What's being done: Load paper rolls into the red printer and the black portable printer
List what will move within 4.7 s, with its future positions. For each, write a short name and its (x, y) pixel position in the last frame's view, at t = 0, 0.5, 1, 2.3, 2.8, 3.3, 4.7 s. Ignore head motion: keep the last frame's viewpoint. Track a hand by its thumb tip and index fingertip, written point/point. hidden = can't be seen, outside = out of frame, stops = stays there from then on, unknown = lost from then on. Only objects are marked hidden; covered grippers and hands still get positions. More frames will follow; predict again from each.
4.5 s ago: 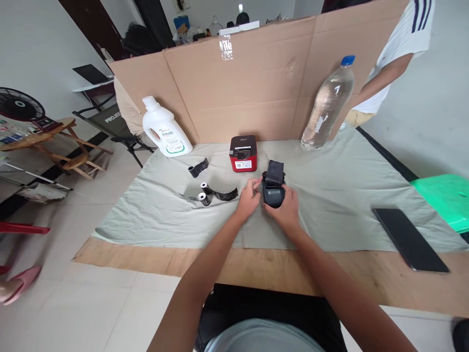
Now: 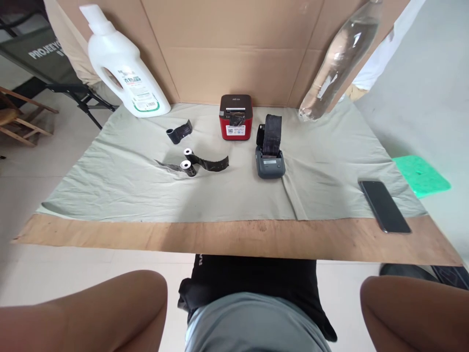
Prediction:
black paper roll with white core: (271, 145) (271, 145) (271, 155) (211, 124) (207, 139) stops
black paper roll with white core: (189, 155) (189, 155) (189, 155) (189, 155) (189, 155) (212, 140) (273, 155)

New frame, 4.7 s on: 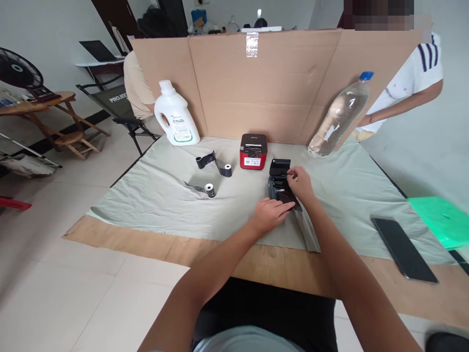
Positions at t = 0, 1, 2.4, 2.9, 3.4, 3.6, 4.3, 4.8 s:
black portable printer: (280, 188) (280, 193) (284, 161) (291, 163) stops
red printer with black lid: (253, 152) (253, 152) (253, 152) (254, 154) (267, 181) (267, 182) stops
left hand: (288, 209)/(293, 204) (287, 220)/(292, 216) (280, 206)/(279, 187) (249, 162)/(247, 150) (250, 198)/(250, 184) (248, 197)/(249, 184) (245, 193)/(253, 188) (244, 195)/(253, 187)
right hand: (287, 177)/(284, 173) (281, 189)/(279, 179) (274, 163)/(286, 149) (252, 164)/(265, 151) (265, 201)/(282, 181) (265, 201)/(281, 181) stops

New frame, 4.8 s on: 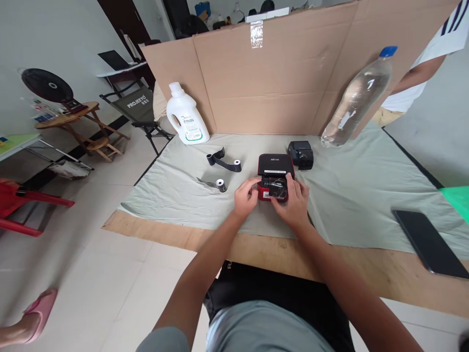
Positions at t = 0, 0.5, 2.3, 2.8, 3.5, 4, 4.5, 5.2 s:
black paper roll with white core: (221, 185) (221, 185) (221, 185) (221, 185) (266, 176) (275, 175) (277, 175) (275, 182)
black paper roll with white core: hidden (277, 183) (216, 159) (221, 173) stops
right hand: (273, 196)/(288, 173) (283, 195)/(292, 172) (215, 161)/(220, 157) (212, 175)/(218, 172) (262, 174)/(256, 165) (275, 168)/(269, 165) (277, 160)/(277, 164) (289, 172)/(298, 155)

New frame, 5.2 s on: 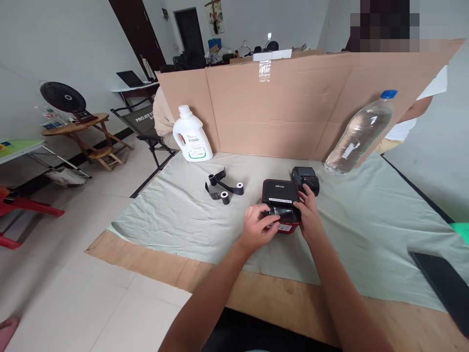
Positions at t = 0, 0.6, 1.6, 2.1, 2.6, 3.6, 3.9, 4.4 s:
black portable printer: (306, 179) (306, 179) (306, 179) (306, 179) (306, 179) (293, 210) stops
red printer with black lid: (281, 204) (281, 205) (279, 208) (275, 175) (270, 169) stops
left hand: (276, 221)/(277, 216) (268, 214)/(268, 202) (265, 210)/(263, 193) (261, 177)/(262, 163) (258, 170)/(257, 161) (281, 211)/(286, 202) (279, 213)/(285, 203) (275, 216)/(281, 207)
right hand: (294, 202)/(303, 184) (295, 202)/(301, 189) (296, 208)/(296, 195) (286, 178)/(286, 165) (288, 165)/(286, 160) (286, 222)/(310, 201) stops

